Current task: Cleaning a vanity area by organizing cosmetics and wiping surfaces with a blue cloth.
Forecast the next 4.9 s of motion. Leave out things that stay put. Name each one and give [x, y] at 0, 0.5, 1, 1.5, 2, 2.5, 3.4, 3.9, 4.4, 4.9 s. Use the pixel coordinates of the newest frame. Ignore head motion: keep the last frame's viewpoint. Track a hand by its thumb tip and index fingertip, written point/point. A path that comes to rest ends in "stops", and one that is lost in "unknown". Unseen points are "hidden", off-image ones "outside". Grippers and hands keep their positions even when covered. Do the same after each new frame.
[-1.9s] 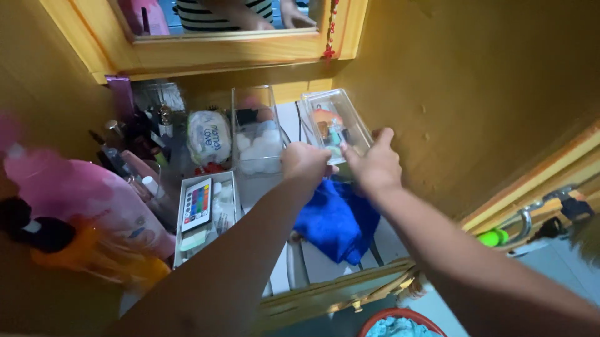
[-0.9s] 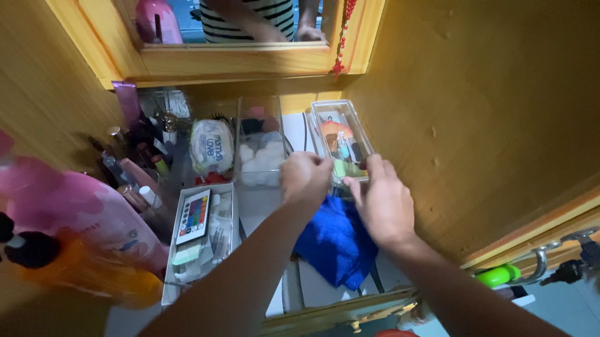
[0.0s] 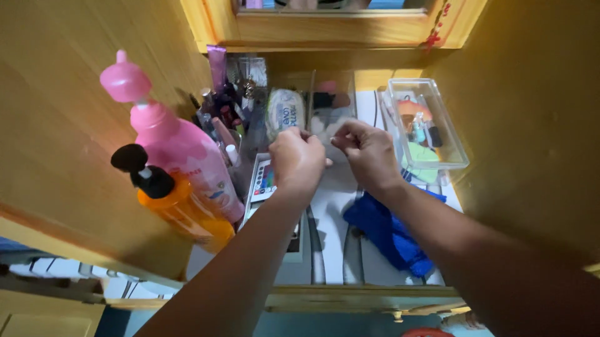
clear box of cotton balls and sponges: [332, 112] [336, 117] [335, 119] [354, 125] [423, 121] [440, 108] [434, 100] stops
blue cloth: [394, 230] [394, 230] [394, 230] [394, 230] [394, 230] [394, 230] [394, 230] [394, 230] [389, 193] [392, 204]
clear tray with wipes pack: [286, 114] [286, 114] [286, 114] [286, 114] [286, 114] [286, 114] [286, 114] [286, 114] [288, 110] [312, 109]
left hand: [310, 136]/[311, 140] [327, 138]/[336, 127] [356, 204]/[346, 200] [343, 125]/[316, 133] [406, 129]/[405, 146] [423, 111]/[418, 125] [427, 94]/[415, 115] [421, 81]/[413, 92] [304, 127]/[275, 92] [336, 132]/[305, 86]
right hand: [335, 141]/[338, 139] [351, 180]/[353, 176] [350, 164]/[351, 145] [380, 147]/[381, 151] [470, 161]/[473, 159] [473, 152]/[488, 141] [415, 158]/[424, 154] [410, 173]/[417, 156] [368, 190]/[365, 164] [367, 213]/[374, 174]

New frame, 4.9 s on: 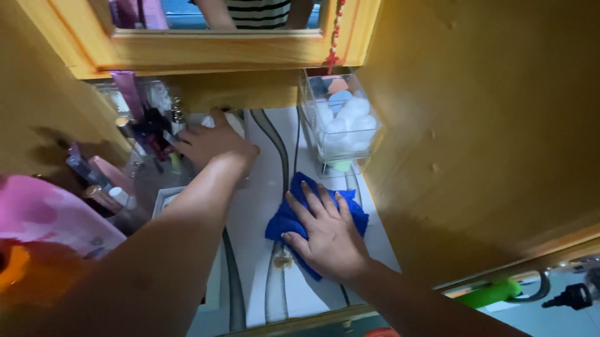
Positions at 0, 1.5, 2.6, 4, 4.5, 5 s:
blue cloth: [314, 221] [314, 219] [272, 258] [305, 222] [272, 251] [269, 235]
clear tray with wipes pack: [223, 131] [285, 140] stops
white box with small remote: [187, 234] [187, 234] [161, 230] [237, 131] stops
left hand: [252, 152]/[213, 106] [275, 203]/[237, 150] [228, 279]/[207, 223] [258, 176]/[216, 112] [155, 325]/[122, 284] [10, 320]/outside
right hand: [286, 237]/[291, 194] [275, 250]/[269, 219] [222, 140]/[214, 137] [281, 247]/[274, 212] [242, 261]/[250, 224] [266, 258]/[259, 229]

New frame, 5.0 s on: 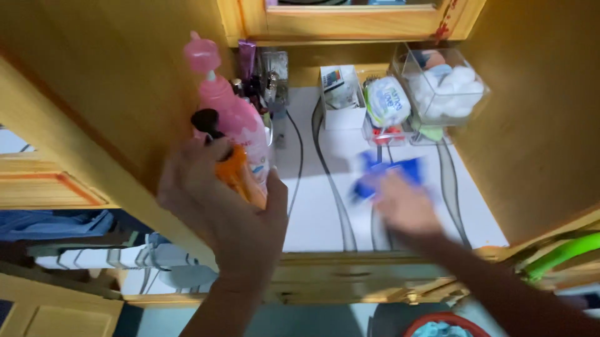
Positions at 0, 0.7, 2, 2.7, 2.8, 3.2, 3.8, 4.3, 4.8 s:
blue cloth: [387, 180] [434, 177] [331, 203] [479, 226] [480, 228] [449, 235] [439, 238] [496, 252] [473, 217]
orange pump bottle: [236, 170] [236, 173] [245, 190] [441, 144] [441, 154] [423, 173] [423, 174] [484, 182] [474, 151]
large pink pump bottle: [236, 124] [236, 124] [236, 124] [236, 124] [236, 124] [236, 124] [270, 126] [467, 124] [476, 110]
left hand: [268, 176]/[220, 144] [275, 179]/[204, 149] [277, 208]/[235, 200] [449, 176]/[446, 145] [444, 187]/[443, 166] [410, 211]/[404, 181] [274, 87]/[260, 72] [543, 53]/[513, 40] [508, 55]/[520, 69]
right hand: [376, 204]/[368, 181] [409, 193]/[413, 170] [319, 228]/[309, 202] [470, 256]/[460, 231] [461, 237]/[476, 223] [416, 207]/[410, 177] [412, 205]/[411, 183] [472, 214]/[477, 183] [461, 177]/[480, 160]

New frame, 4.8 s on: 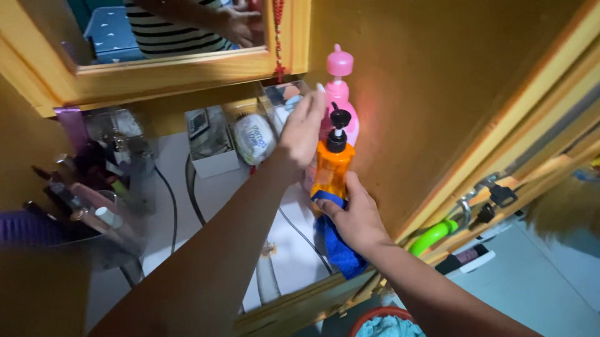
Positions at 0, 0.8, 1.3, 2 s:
blue cloth: [339, 239] [336, 234] [196, 209] [228, 253]
left hand: [318, 89]/[337, 97] [271, 193]/[259, 153] [143, 278]/[132, 258] [151, 271]/[144, 269]
right hand: [322, 202]/[335, 181] [318, 205]/[348, 201] [192, 232]/[179, 210] [192, 170]/[207, 151]

